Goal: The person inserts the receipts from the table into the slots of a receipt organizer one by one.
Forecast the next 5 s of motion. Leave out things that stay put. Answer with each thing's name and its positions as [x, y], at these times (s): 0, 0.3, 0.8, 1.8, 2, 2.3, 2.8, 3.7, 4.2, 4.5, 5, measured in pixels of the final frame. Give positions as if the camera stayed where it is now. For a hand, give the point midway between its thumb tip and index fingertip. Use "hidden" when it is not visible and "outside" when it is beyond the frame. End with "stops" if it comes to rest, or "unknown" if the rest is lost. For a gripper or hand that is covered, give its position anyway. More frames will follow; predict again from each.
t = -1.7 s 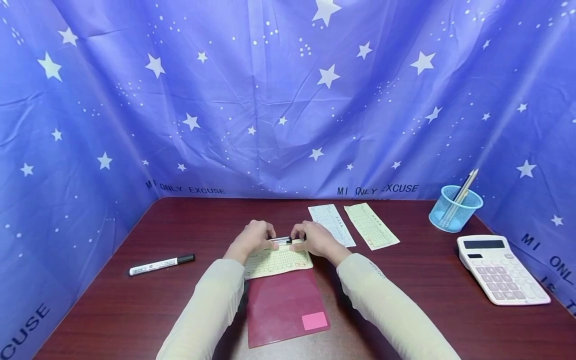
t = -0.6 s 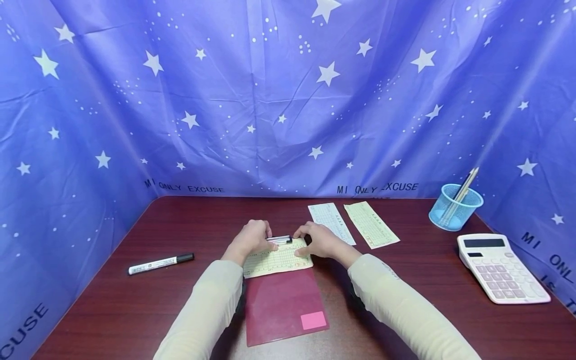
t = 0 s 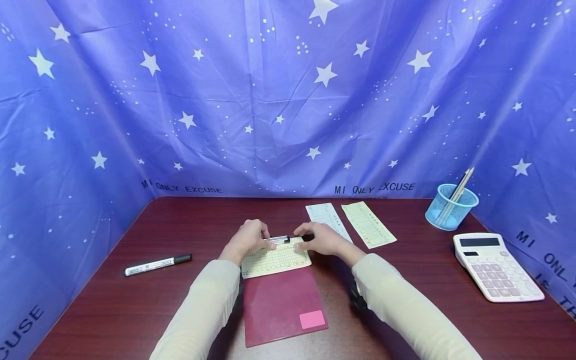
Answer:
white receipt: [328, 221] [325, 225] [326, 225] [328, 222] [328, 218] [329, 222] [297, 256] [277, 267] [278, 269] [277, 268] [272, 265]
right hand: [299, 241] [326, 224] [344, 241] [352, 226] [356, 219] [357, 213] [323, 240] [297, 254] [294, 255] [290, 261] [287, 260]

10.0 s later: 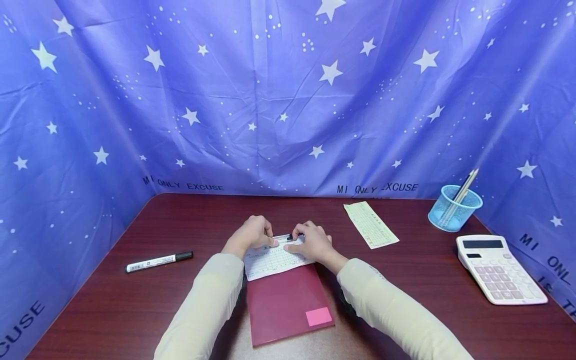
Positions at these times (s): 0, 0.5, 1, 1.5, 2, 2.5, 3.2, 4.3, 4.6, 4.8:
yellow receipt: [371, 225] [371, 225] [371, 225] [371, 225] [371, 225] [371, 225] [369, 224] [369, 222] [364, 217] [359, 212]
right hand: [294, 246] [294, 246] [294, 246] [299, 250] [300, 251] [319, 238] [382, 230] [390, 238] [389, 231] [387, 221]

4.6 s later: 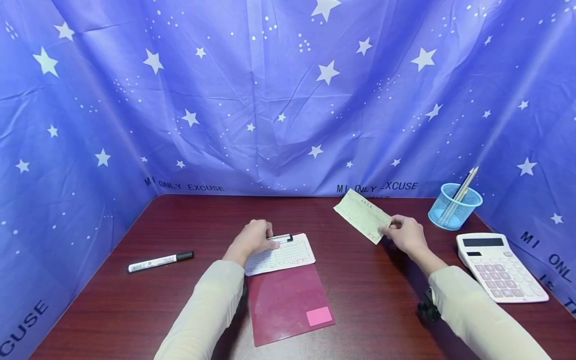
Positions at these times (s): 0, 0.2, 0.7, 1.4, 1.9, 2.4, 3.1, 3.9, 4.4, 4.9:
yellow receipt: [363, 216] [358, 211] [329, 223] [297, 263] [286, 261] [281, 261] [279, 264] [278, 261] [277, 258] [278, 256]
right hand: [388, 230] [386, 220] [363, 220] [326, 251] [316, 254] [303, 247] [298, 255] [300, 254] [300, 253] [299, 249]

